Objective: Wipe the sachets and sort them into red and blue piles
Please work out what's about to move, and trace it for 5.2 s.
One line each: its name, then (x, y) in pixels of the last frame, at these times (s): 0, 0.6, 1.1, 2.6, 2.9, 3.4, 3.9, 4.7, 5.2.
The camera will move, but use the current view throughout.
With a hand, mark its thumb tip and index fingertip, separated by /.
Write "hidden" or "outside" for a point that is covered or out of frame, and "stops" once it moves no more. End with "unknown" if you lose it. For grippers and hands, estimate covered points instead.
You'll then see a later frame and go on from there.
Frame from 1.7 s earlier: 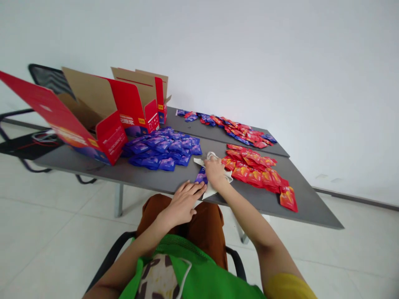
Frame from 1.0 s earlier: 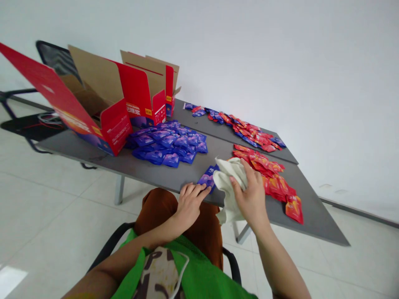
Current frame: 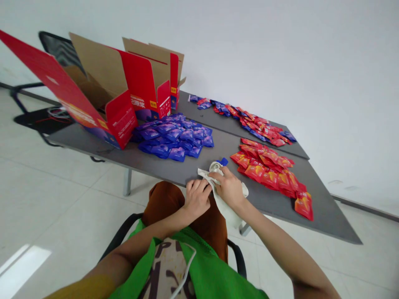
white cloth: (223, 196) (238, 186) (231, 187) (246, 184) (239, 186) (224, 191) (224, 193) (234, 190) (225, 190)
blue sachet: (218, 169) (216, 175) (214, 176) (215, 164) (219, 165) (210, 171) (208, 171) (214, 172) (211, 173)
left hand: (205, 195)/(213, 187) (206, 199)/(218, 183) (209, 199)/(215, 186) (227, 175)/(212, 167) (220, 176)/(216, 167) (207, 194)/(210, 183) (212, 185)/(209, 184) (209, 185)/(209, 181) (208, 184)/(209, 181)
right hand: (216, 180)/(210, 175) (240, 164)/(232, 156) (227, 170)/(221, 165) (253, 172)/(254, 166) (245, 179)/(243, 173) (221, 177)/(217, 169) (220, 163)/(217, 163) (231, 166)/(229, 162) (221, 169)/(216, 166)

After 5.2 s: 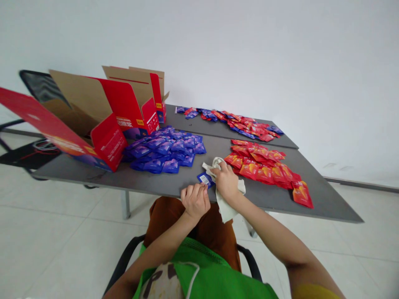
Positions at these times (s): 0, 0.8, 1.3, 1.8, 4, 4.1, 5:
white cloth: (223, 193) (234, 190) (231, 189) (231, 192) hidden hidden (245, 195)
blue sachet: (206, 179) (210, 176) (209, 164) hidden hidden hidden hidden
blue sachet: hidden hidden hidden hidden (210, 105) (216, 107) (212, 175)
left hand: (205, 190)/(207, 186) (210, 189)/(206, 188) (204, 173)/(200, 176) (155, 133)/(150, 138) (206, 109)/(203, 107) (208, 107)/(206, 106) (218, 165)/(221, 156)
right hand: (216, 173)/(211, 171) (227, 165)/(223, 163) (230, 181)/(228, 174) (233, 186)/(230, 180) unknown

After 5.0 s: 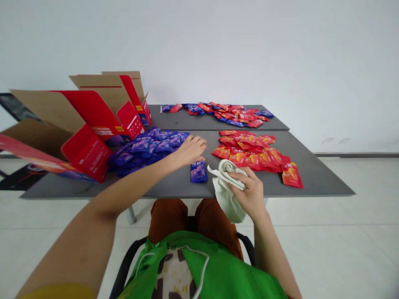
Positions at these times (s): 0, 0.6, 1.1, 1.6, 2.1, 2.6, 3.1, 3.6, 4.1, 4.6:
white cloth: (228, 188) (215, 190) (213, 181) (214, 188) (213, 182) (213, 185) (212, 172) (215, 172) (215, 179) (204, 185)
blue sachet: (198, 172) (195, 160) (194, 176) (193, 168) (192, 165) (195, 155) (195, 160) (196, 159) (196, 151) (198, 173)
left hand: (203, 161)/(206, 151) (204, 194)/(205, 189) (203, 191)/(204, 187) (199, 195)/(206, 189) (195, 196)/(205, 188) (197, 177)/(200, 170) (199, 176)/(201, 174) (201, 173)/(200, 175) (198, 161)/(195, 156) (188, 175)/(188, 166)
right hand: (229, 182)/(227, 176) (197, 181)/(193, 169) (188, 166)/(191, 164) (197, 180)/(192, 173) (194, 165)/(191, 161) (195, 168)/(193, 163) (194, 150)/(195, 148) (198, 151)/(197, 147) (213, 154)/(213, 147) (198, 162)/(197, 158)

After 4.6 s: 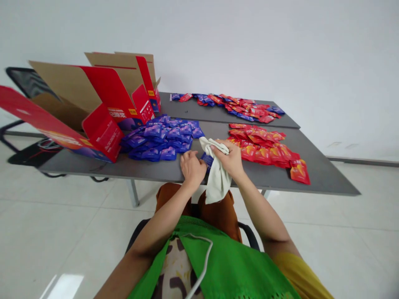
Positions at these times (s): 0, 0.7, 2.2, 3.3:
white cloth: (216, 170) (219, 180) stops
blue sachet: (207, 161) (204, 163) (207, 153) (183, 133)
left hand: (199, 161)/(198, 153) (202, 175)/(204, 171) (201, 175)/(203, 174) (184, 135)/(182, 129)
right hand: (212, 148)/(211, 144) (207, 154)/(210, 152) (206, 167)/(203, 163) (217, 162)/(218, 157)

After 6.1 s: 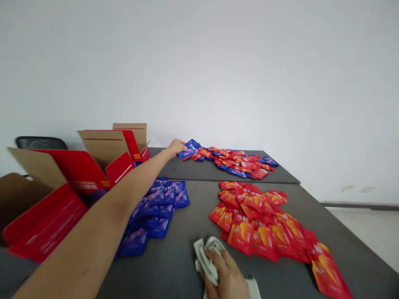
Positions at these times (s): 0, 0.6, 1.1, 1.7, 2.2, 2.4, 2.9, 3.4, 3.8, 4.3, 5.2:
white cloth: (211, 261) (216, 293) (217, 292) outside (191, 297) outside (208, 288) (198, 283) (197, 288) (196, 293) (196, 295)
blue sachet: (186, 154) (204, 196) (200, 188) (200, 195) (182, 254) (182, 254) (181, 255) (180, 263) (180, 267) (177, 262) (176, 268)
blue sachet: (193, 145) (214, 190) (204, 182) (198, 193) stops
left hand: (186, 150)/(186, 146) (208, 194)/(206, 190) (199, 186)/(195, 183) (192, 188)/(191, 185) (176, 248)/(167, 238) (171, 255)/(169, 246) (170, 263)/(167, 243) (170, 267)/(178, 244) (169, 267)/(178, 245) (169, 268)/(177, 244) (168, 273)/(174, 244)
right hand: (211, 269)/(205, 251) (209, 269)/(209, 257) (209, 266)/(210, 252) (210, 266)/(214, 254) (188, 254)/(190, 233) (173, 257)/(177, 241) (190, 235)/(194, 216) (184, 242)/(187, 236) (177, 248)/(179, 239) (181, 238)/(186, 230) (182, 250)/(189, 242)

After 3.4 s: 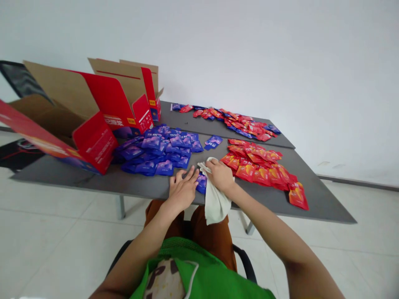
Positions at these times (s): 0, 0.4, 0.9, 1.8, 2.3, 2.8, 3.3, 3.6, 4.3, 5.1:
white cloth: (214, 193) (219, 190) (213, 197) (214, 197) (220, 185) (201, 197) (218, 197) (207, 201) (210, 194) (218, 188)
blue sachet: (202, 182) (202, 184) (200, 181) (200, 183) (205, 173) (208, 174) (199, 179) (214, 175) (195, 185) (198, 183)
left hand: (195, 183)/(200, 172) (195, 182)/(200, 172) (196, 183)/(199, 172) (195, 184)/(197, 171) (208, 184)/(206, 172) (196, 177)/(198, 179) (194, 181)/(199, 177) (194, 178)/(199, 176) (192, 182)/(199, 180) (189, 184)/(195, 181)
right hand: (205, 170)/(206, 168) (205, 169)/(204, 166) (203, 168)/(205, 165) (204, 174)/(208, 171) (221, 167)/(224, 163) (198, 186)/(194, 178) (214, 170)/(209, 167) (196, 185)/(189, 183) (203, 176)/(197, 168) (214, 167)/(210, 160)

